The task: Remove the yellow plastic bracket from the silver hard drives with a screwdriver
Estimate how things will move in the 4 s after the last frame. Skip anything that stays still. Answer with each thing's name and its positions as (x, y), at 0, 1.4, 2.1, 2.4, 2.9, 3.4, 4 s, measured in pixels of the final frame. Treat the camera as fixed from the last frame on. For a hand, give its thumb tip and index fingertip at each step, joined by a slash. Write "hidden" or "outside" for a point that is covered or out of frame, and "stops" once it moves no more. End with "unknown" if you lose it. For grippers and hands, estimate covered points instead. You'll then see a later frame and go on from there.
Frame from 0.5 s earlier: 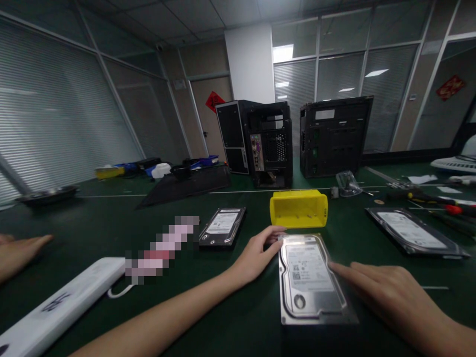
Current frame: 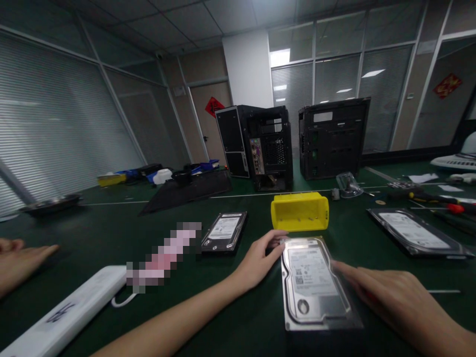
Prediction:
orange and black screwdriver: (434, 292) (436, 292) (440, 295) (379, 297) (378, 298) (371, 206) (350, 225)
right hand: (357, 291)/(332, 268) (366, 294)/(336, 272) (361, 292)/(337, 269) (360, 290)/(339, 265) (362, 295)/(336, 268) (381, 165)/(377, 153) (351, 191)/(341, 186)

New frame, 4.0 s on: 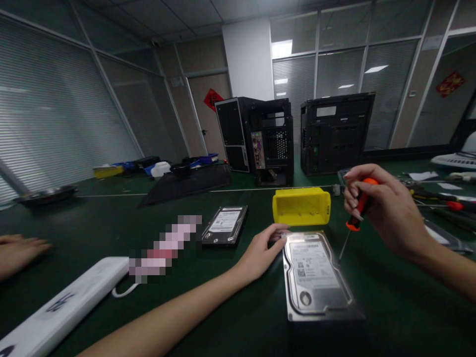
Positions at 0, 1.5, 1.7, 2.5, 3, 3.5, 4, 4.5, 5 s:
orange and black screwdriver: (356, 219) (349, 222) (344, 221) (347, 222) (347, 222) (352, 222) stops
right hand: (358, 185)/(347, 180) (341, 187)/(327, 184) (346, 185)/(323, 184) (341, 194)/(347, 206) (335, 201)/(339, 213) (344, 196)/(343, 212) (340, 183)/(336, 202) (343, 196)/(340, 206) (345, 188)/(349, 204)

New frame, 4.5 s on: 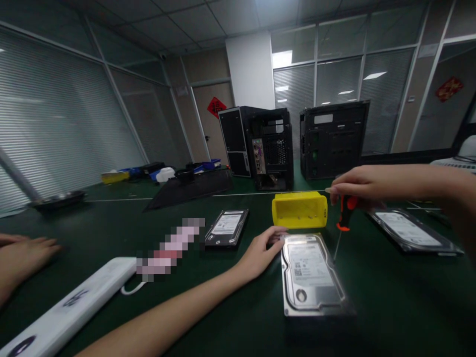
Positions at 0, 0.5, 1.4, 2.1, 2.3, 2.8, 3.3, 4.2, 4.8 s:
right hand: (334, 199)/(333, 209) (336, 192)/(341, 207) (338, 204)/(342, 210) (337, 203)/(344, 211) (340, 204)/(346, 211) (342, 203)/(348, 212) (342, 204)/(339, 209) stops

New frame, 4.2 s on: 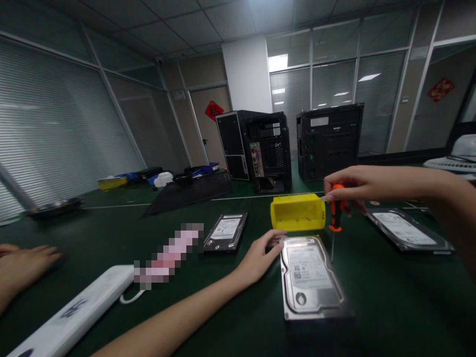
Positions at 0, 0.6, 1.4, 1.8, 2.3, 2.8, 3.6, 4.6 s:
right hand: (334, 206)/(333, 210) (331, 205)/(332, 212) (329, 201)/(331, 210) (326, 202)/(327, 210) (327, 203)/(325, 211) (324, 201)/(320, 207) (324, 202)/(317, 206) (326, 202)/(325, 208)

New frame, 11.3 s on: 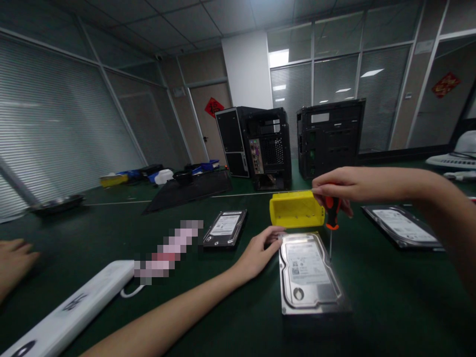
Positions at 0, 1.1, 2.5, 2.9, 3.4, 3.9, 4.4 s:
right hand: (316, 196)/(324, 210) (324, 203)/(322, 207) (327, 204)/(332, 212) (325, 205)/(327, 215) (323, 206)/(325, 211) (328, 206)/(329, 209) (338, 216)/(329, 211)

